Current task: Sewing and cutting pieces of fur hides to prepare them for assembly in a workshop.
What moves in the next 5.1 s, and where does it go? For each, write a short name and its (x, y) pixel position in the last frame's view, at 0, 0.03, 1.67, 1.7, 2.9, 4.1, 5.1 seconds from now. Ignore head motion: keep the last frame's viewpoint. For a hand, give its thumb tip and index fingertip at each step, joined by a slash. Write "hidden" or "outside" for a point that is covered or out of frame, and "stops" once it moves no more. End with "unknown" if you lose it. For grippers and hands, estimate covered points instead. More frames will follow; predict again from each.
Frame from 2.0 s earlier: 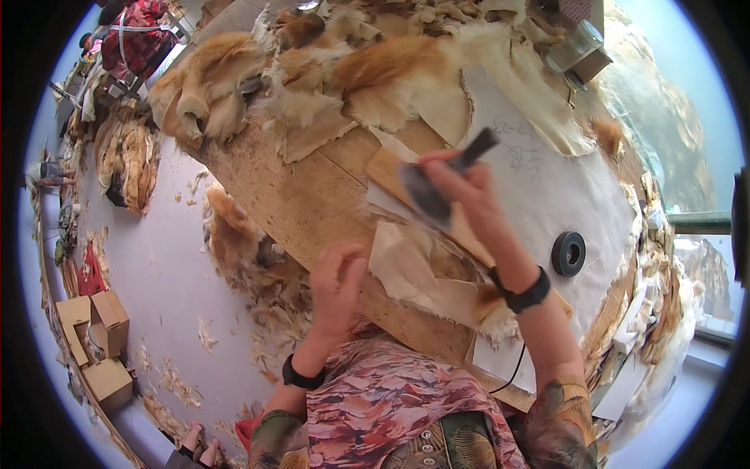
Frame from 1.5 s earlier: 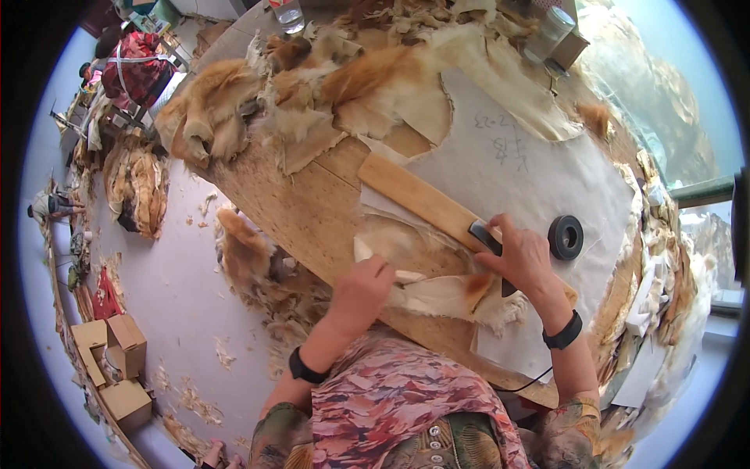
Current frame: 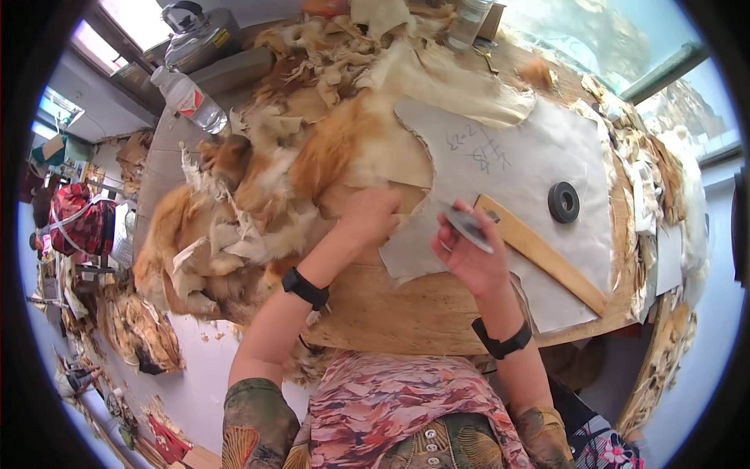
fan-bladed fur knife: (470, 227) (464, 231) (422, 246) (426, 242) (593, 208) (575, 263) (571, 263)
left hand: (393, 217)/(391, 211) (393, 218)/(391, 212) (374, 158)/(369, 140) (372, 168)/(369, 147) (390, 235)/(406, 209) (456, 239)/(448, 212) (452, 240)/(452, 234)
right hand: (480, 211)/(462, 204) (470, 216)/(455, 208) (407, 241)/(400, 236) (417, 237)/(408, 233) (594, 206)/(595, 208) (566, 269)/(574, 243) (563, 266)/(572, 242)

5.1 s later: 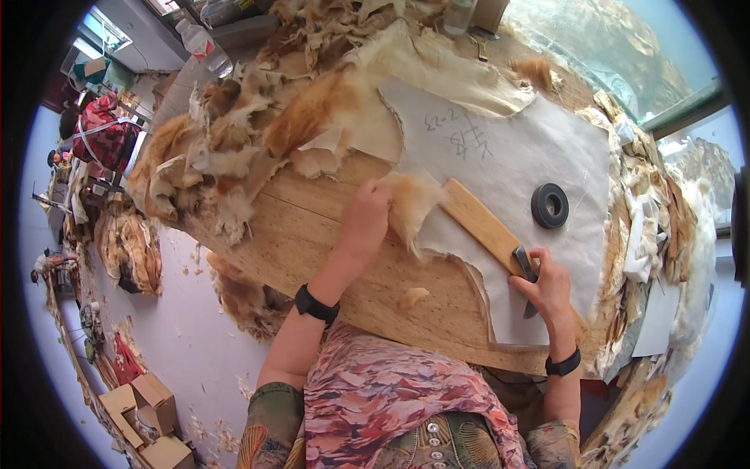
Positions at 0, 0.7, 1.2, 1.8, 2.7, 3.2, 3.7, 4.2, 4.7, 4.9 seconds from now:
fan-bladed fur knife: (529, 278) (521, 258) (519, 273) (491, 272) (383, 234) (378, 234) (373, 223) (376, 202) (499, 175) (505, 169)
long wooden ruler: (513, 252) (513, 252) (501, 247) (474, 249) (481, 256) stops
small angular cream hide piece: (412, 206) (409, 206) (389, 214) (383, 224) (371, 218) (368, 215) (364, 209) (371, 221) stops
left hand: (385, 206)/(387, 200) (378, 197)/(382, 172) (329, 239)/(336, 226) (348, 274)/(354, 256) (356, 267)/(359, 248) (358, 264)/(360, 252) (351, 251)/(353, 242) (357, 259)/(356, 255) (271, 273)/(269, 270) (245, 213)/(244, 210)
right hand: (517, 278)/(536, 255) (507, 259)/(524, 245) (508, 276)/(525, 251) (479, 274)/(497, 250) (381, 234)/(380, 222) (375, 240)/(374, 227) (367, 228)/(367, 215) (373, 209)/(376, 197) (488, 159)/(501, 184) (501, 157)/(519, 164)

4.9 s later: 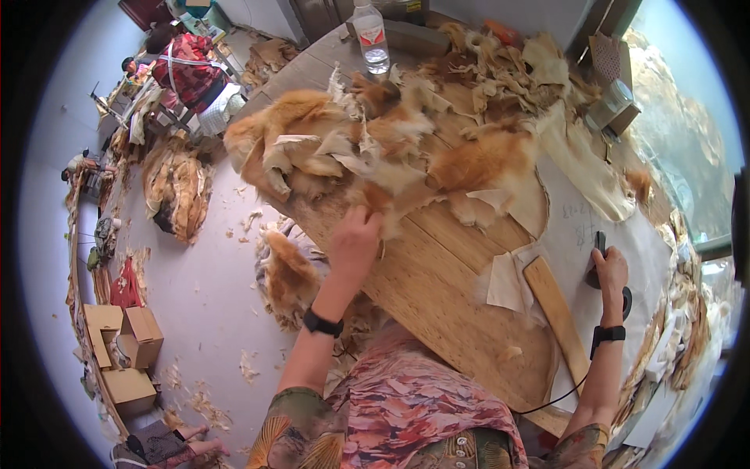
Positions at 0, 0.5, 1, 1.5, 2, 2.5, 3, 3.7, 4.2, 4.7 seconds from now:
ragged cream hide with orange patch: hidden hidden hidden (353, 152) (399, 240) (403, 243) (371, 195) (439, 284) (435, 294) (431, 291)
left hand: (376, 228)/(376, 224) (426, 293)/(427, 287) (374, 240)/(370, 233) (338, 175)/(335, 168) (374, 248)/(379, 235) (378, 232)/(381, 221) (359, 199)/(366, 184) (388, 197)/(398, 177) (336, 155)/(335, 152) (402, 101)/(406, 92)
right hand: (596, 251)/(605, 260) (501, 346)/(501, 334) (482, 347)/(483, 343) (491, 345)/(491, 345) (493, 344)/(492, 346) (476, 342)/(485, 333) (408, 307)/(411, 272) (458, 314)/(460, 315) (461, 333)/(470, 327) (456, 330)/(463, 323)

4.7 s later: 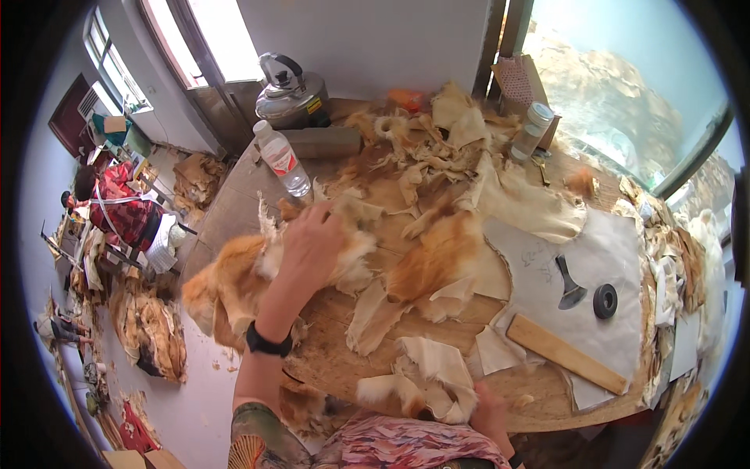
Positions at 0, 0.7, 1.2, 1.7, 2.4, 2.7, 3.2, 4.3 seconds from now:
ragged cream hide with orange patch: (429, 378) (427, 382) (429, 377) (428, 376) (460, 376) (480, 368) (437, 343) (407, 324)
long white fur strip: hidden (392, 141) (409, 232) (414, 249) stops
left hand: (336, 233)/(336, 222) (381, 152)/(380, 148) (403, 203)/(409, 196) (394, 223)/(397, 220) (446, 358)/(457, 353) (461, 343)/(472, 340) (406, 327)/(400, 320) (409, 309)/(401, 302)
right hand: (466, 399)/(470, 390) (460, 399)/(467, 391) (462, 400)/(469, 391) (463, 397)/(468, 387) (490, 380)/(494, 373) (516, 376)/(520, 369) (620, 378)/(616, 375) (653, 295)/(650, 290)

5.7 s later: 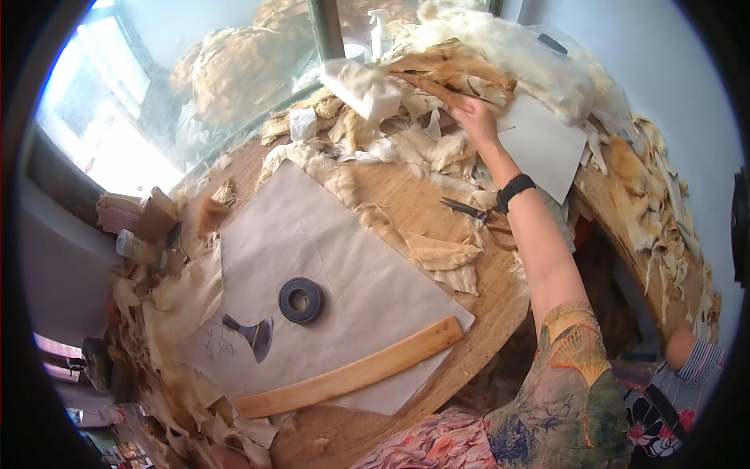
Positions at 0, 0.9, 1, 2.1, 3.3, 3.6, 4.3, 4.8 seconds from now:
ragged cream hide with orange patch: (244, 436) (248, 438) (249, 439) (238, 445) (222, 444) (222, 445) (227, 445) (241, 458)
fluffy cream fur piece: hidden (448, 198) (451, 201) (306, 423) (303, 438) (283, 352) (331, 376) (396, 309)
left hand: (224, 432)/(219, 430) (223, 440)/(216, 437) (223, 440)/(216, 437) (190, 445)/(188, 445) (205, 443)/(202, 440) (205, 450)/(202, 447) (212, 447)/(210, 444) (226, 456)/(223, 453)
right hand: (448, 109)/(456, 101) (478, 173)/(452, 168) (476, 180)/(451, 173) (295, 442)/(270, 429) (270, 421)/(260, 416) (276, 410)/(268, 409) (328, 396)/(325, 375) (375, 335)/(382, 328)

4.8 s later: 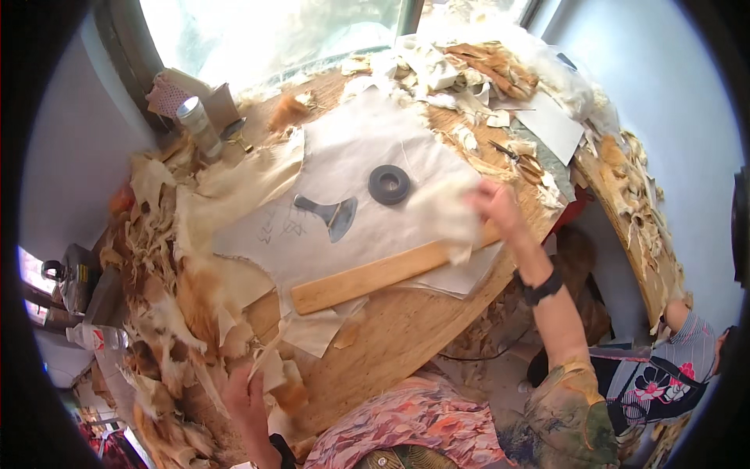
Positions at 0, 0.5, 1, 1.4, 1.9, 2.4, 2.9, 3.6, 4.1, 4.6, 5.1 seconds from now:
ragged cream hide with orange patch: (277, 375) (303, 354) (300, 375) (291, 435) (294, 378) (276, 360) (275, 361) (255, 369) (247, 370) stops
fluffy cream fur piece: (448, 216) hidden hidden hidden hidden hidden hidden (525, 128) stops
peach fur piece: hidden hidden hidden hidden hidden hidden hidden (465, 104) (466, 118) (483, 137) (470, 131)
left hand: (254, 375)/(252, 369) (318, 386)/(316, 372) (320, 397)/(317, 384) outside/(257, 464) (269, 341)/(261, 333) (295, 383)/(286, 374) (307, 385)/(302, 375) (295, 375)/(284, 367) (290, 395)/(273, 373) stops
right hand: (458, 207)/(459, 207) (367, 349)/(338, 315) (352, 370)/(335, 361) (318, 436)/(315, 435) (330, 366)/(346, 369) (328, 361)/(346, 365) (387, 306)/(391, 317) (457, 132)/(452, 122) (478, 110)/(474, 103) (491, 131)/(484, 126) (466, 107)/(466, 104)

